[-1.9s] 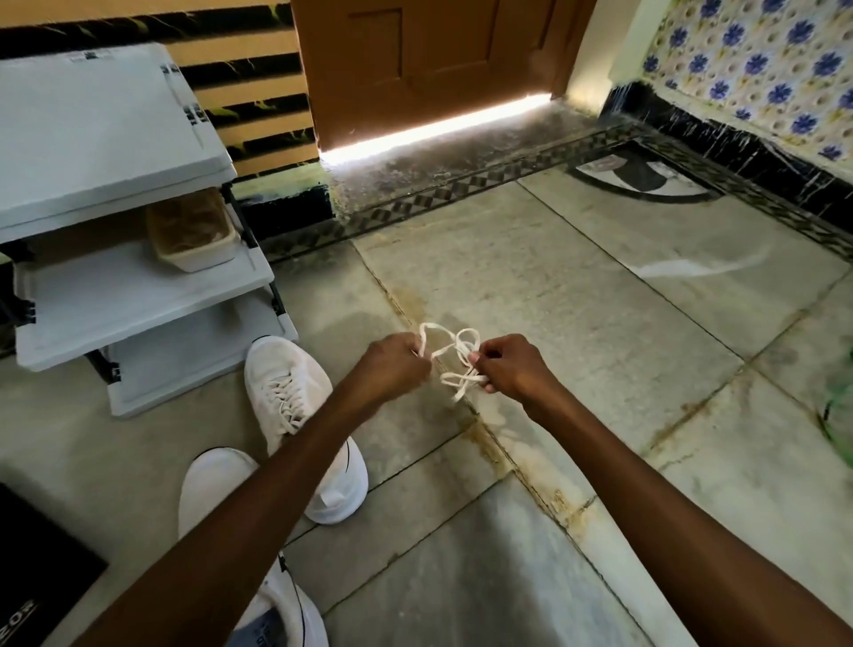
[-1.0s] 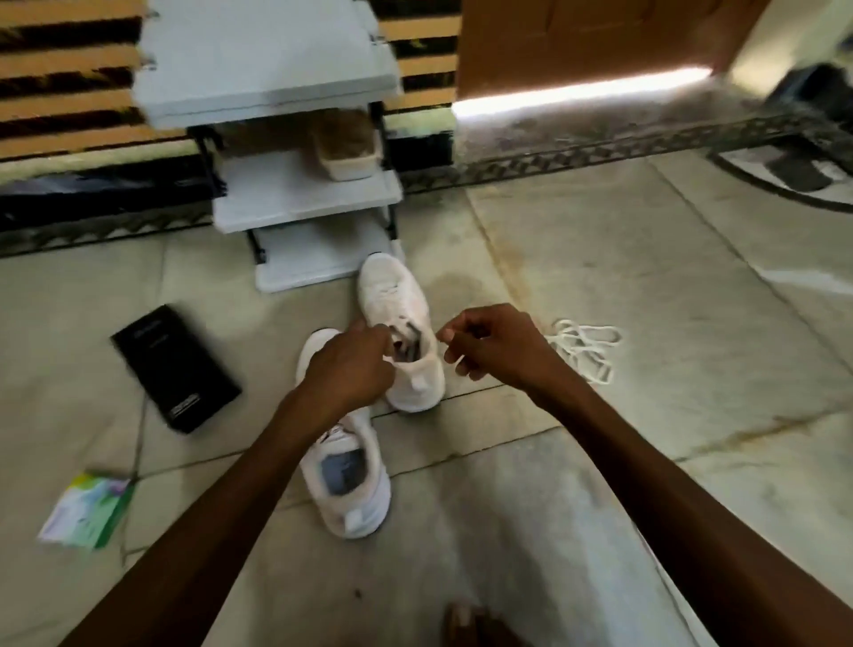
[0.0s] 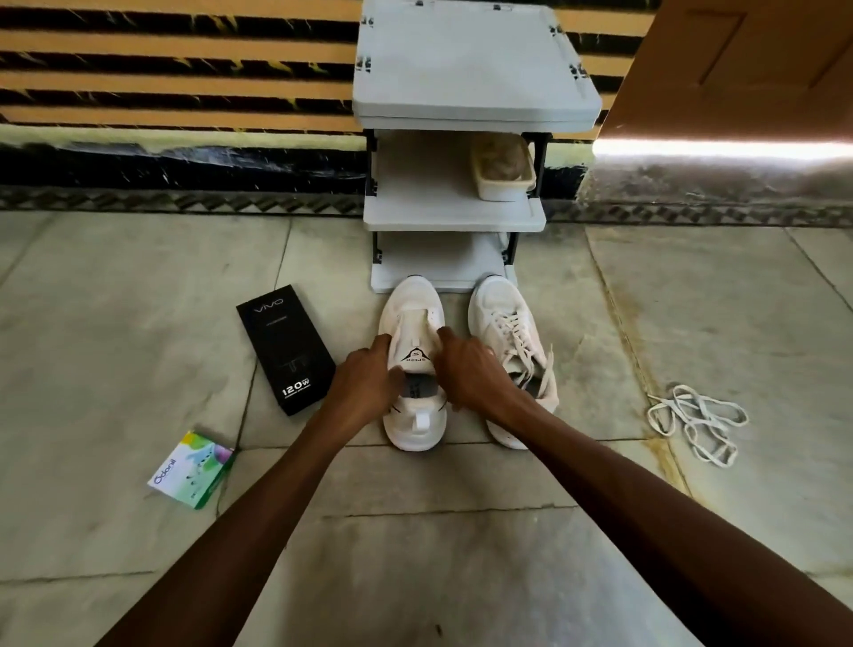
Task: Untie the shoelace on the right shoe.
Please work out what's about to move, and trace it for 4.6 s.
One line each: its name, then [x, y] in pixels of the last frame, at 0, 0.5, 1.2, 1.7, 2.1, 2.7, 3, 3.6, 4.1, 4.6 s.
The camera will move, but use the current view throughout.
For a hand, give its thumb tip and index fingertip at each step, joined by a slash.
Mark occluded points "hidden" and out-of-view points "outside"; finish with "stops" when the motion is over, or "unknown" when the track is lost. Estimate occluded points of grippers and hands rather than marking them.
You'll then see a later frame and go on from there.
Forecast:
white sneaker with lace: [513, 358] [513, 358] [513, 358] [513, 358] [513, 358] [513, 358] [514, 363] [515, 404] [516, 428] [517, 422]
white shoelace threaded in sneaker: [514, 339] [514, 339] [521, 346] [521, 343] [527, 338] [515, 335] [516, 338] [520, 372] [518, 398] [518, 390]
left hand: [401, 364]/[390, 335] [424, 323]/[421, 288] [519, 356]/[527, 334] [521, 345]/[521, 354] [498, 261]/[490, 283] [516, 356]/[501, 357] [513, 360]/[498, 351] [522, 390]/[510, 356] [526, 423]/[514, 382] [521, 421]/[517, 396]
right hand: [438, 364]/[442, 340] [449, 344]/[454, 308] [536, 372]/[542, 350] [539, 370]/[536, 342] [561, 319]/[576, 359] [553, 358]/[557, 353] [529, 368]/[551, 325] [537, 409]/[543, 373] [538, 438]/[533, 392] [537, 434]/[536, 423]

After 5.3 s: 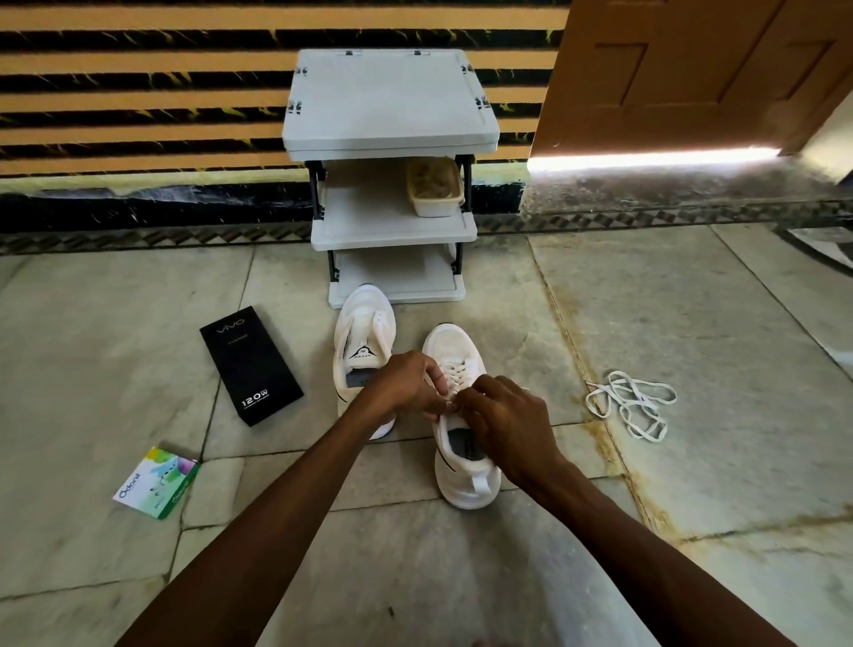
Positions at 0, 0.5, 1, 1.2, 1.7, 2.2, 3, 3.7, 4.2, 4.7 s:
white shoelace threaded in sneaker: [454, 387] [463, 392] [454, 381] [453, 381] [461, 387] [453, 377] [458, 378] [465, 391] [474, 393] [473, 390]
left hand: [449, 410]/[443, 395] [447, 409]/[444, 385] [443, 410]/[445, 385] [440, 407]/[442, 385] [457, 412]/[439, 375] [441, 407]/[433, 375] [452, 411]/[450, 393] [458, 402]/[466, 387] [461, 406]/[474, 399] [475, 395]/[459, 399]
right hand: [468, 408]/[464, 407] [472, 414]/[483, 406] [455, 392]/[458, 386] [452, 397]/[460, 387] [494, 431]/[494, 430] [453, 409]/[452, 408] [459, 419]/[462, 417] [472, 391]/[490, 388] [464, 403]/[492, 396] [471, 410]/[500, 386]

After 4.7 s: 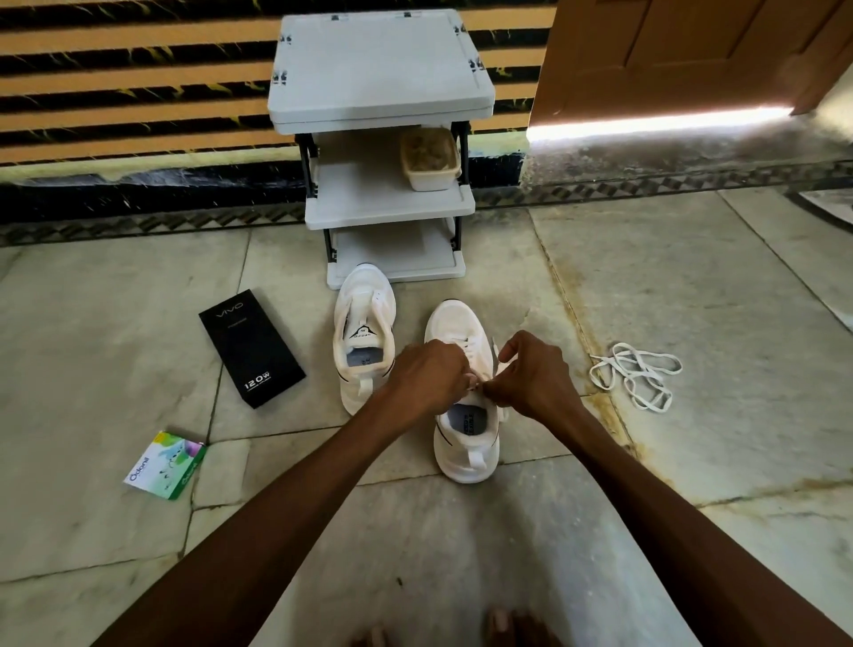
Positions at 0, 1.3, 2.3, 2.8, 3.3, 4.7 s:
white shoelace threaded in sneaker: [473, 367] [467, 359] [459, 353] [454, 354] [456, 356] [466, 351]
left hand: [475, 371]/[460, 375] [464, 362]/[456, 387] [440, 369]/[415, 336] [449, 371]/[426, 336] [449, 370]/[426, 335] [449, 372]/[447, 345]
right hand: [472, 386]/[501, 361] [480, 390]/[506, 365] [485, 384]/[498, 367] [475, 401]/[452, 363] [459, 374]/[462, 352] [508, 310]/[502, 315]

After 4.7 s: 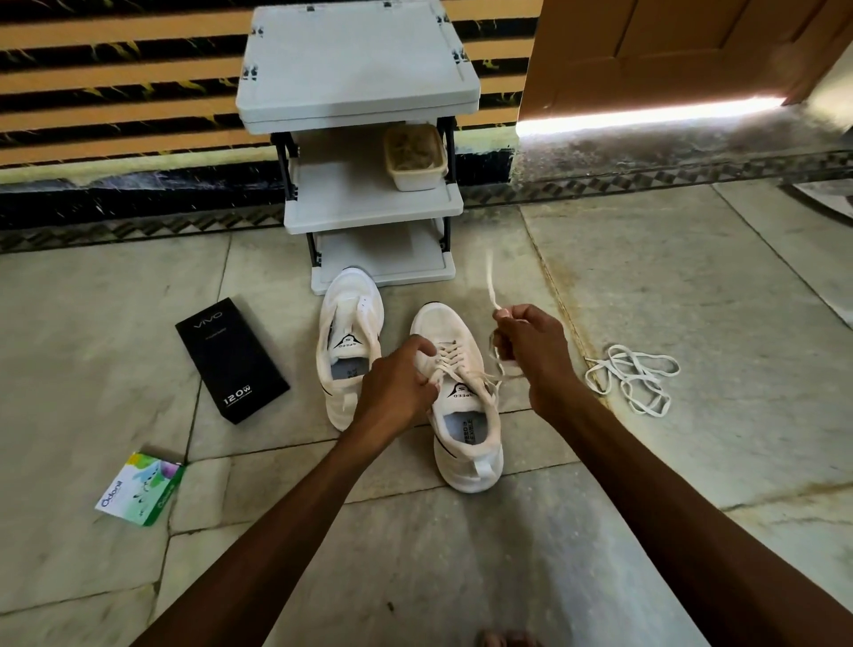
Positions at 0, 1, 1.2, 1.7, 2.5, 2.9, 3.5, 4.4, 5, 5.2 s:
left hand: [440, 382]/[437, 354] [456, 350]/[462, 373] [423, 319]/[433, 350] [417, 308]/[436, 323] [422, 334]/[406, 338] [447, 368]/[426, 334] [429, 372]/[407, 345] [431, 375]/[419, 349] [427, 376]/[423, 352] [430, 373]/[440, 348]
right hand: [501, 315]/[494, 321] [488, 386]/[490, 384] [488, 386]/[488, 384] [484, 383]/[486, 381] [477, 381]/[485, 383] [469, 370]/[478, 364] [470, 386]/[457, 372] [514, 323]/[511, 315] [498, 337]/[502, 341] [520, 334]/[521, 336]

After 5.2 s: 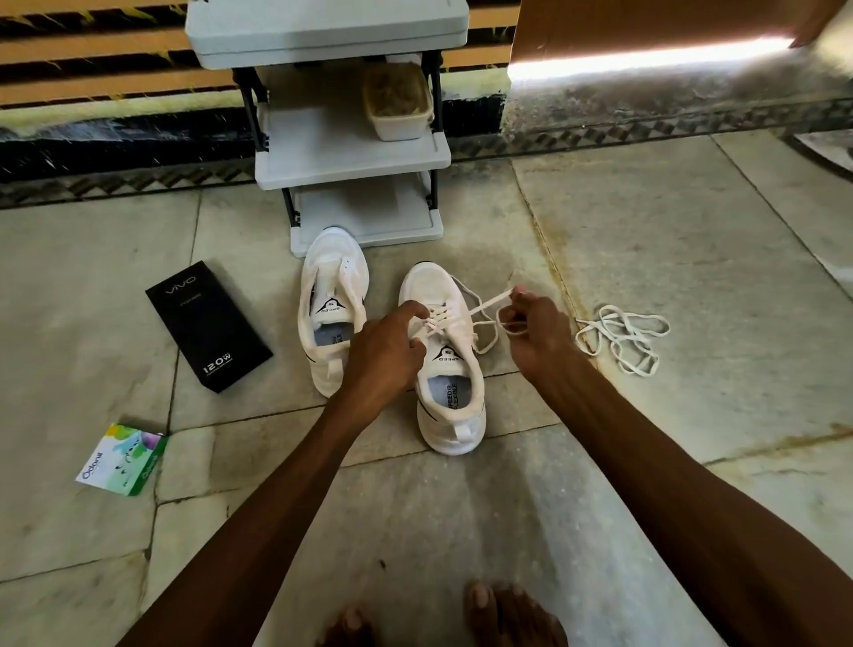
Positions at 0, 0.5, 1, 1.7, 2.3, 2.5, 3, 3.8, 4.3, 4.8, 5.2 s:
white shoelace threaded in sneaker: [446, 319] [446, 318] [440, 316] [444, 330] [431, 315] [435, 323] [430, 322] [436, 326] [426, 323] [434, 324] [419, 323]
left hand: [417, 337]/[427, 311] [415, 335]/[432, 305] [423, 347]/[441, 330] [452, 327]/[447, 336] [411, 237]/[442, 264] [435, 280]/[442, 280] [393, 275]/[401, 277] [439, 336]/[408, 282] [420, 340]/[401, 306] [415, 342]/[397, 309] [425, 338]/[398, 313]
right hand: [510, 295]/[512, 297] [477, 282]/[481, 290] [450, 329]/[461, 332] [458, 352]/[465, 356] [462, 353]/[468, 358] [466, 358]/[473, 360] [462, 358]/[468, 359] [438, 339]/[456, 343] [449, 350]/[429, 325] [455, 345]/[465, 319] [435, 330]/[438, 320]

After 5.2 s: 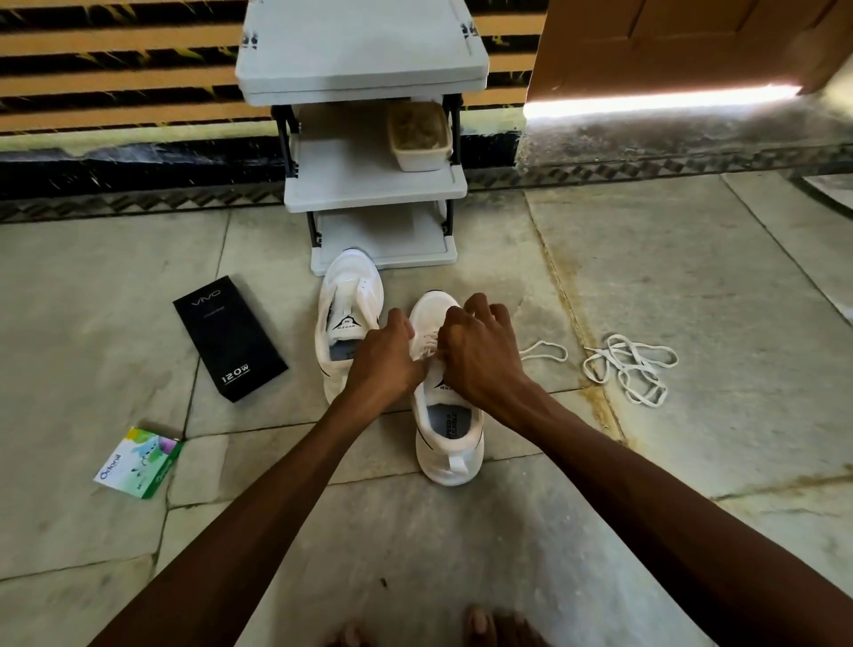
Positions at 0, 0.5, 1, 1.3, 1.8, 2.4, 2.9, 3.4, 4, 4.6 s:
white shoelace threaded in sneaker: [431, 343] [439, 341] [442, 340] [444, 341] [452, 345] [449, 347] [446, 338] [451, 348] [437, 337] [446, 343]
left hand: [435, 358]/[411, 332] [423, 362]/[406, 332] [425, 362]/[409, 333] [423, 359]/[412, 331] [433, 371]/[447, 355] [453, 337]/[444, 354] [458, 299]/[465, 318] [459, 361]/[452, 347] [410, 294]/[399, 284] [412, 357]/[403, 320]
right hand: [446, 350]/[449, 340] [468, 300]/[450, 307] [480, 304]/[476, 291] [520, 269]/[514, 256] [456, 368]/[463, 367] [475, 377]/[472, 372] [474, 377]/[474, 377] [474, 376]/[473, 374] [473, 377]/[474, 376] [466, 363]/[453, 335]

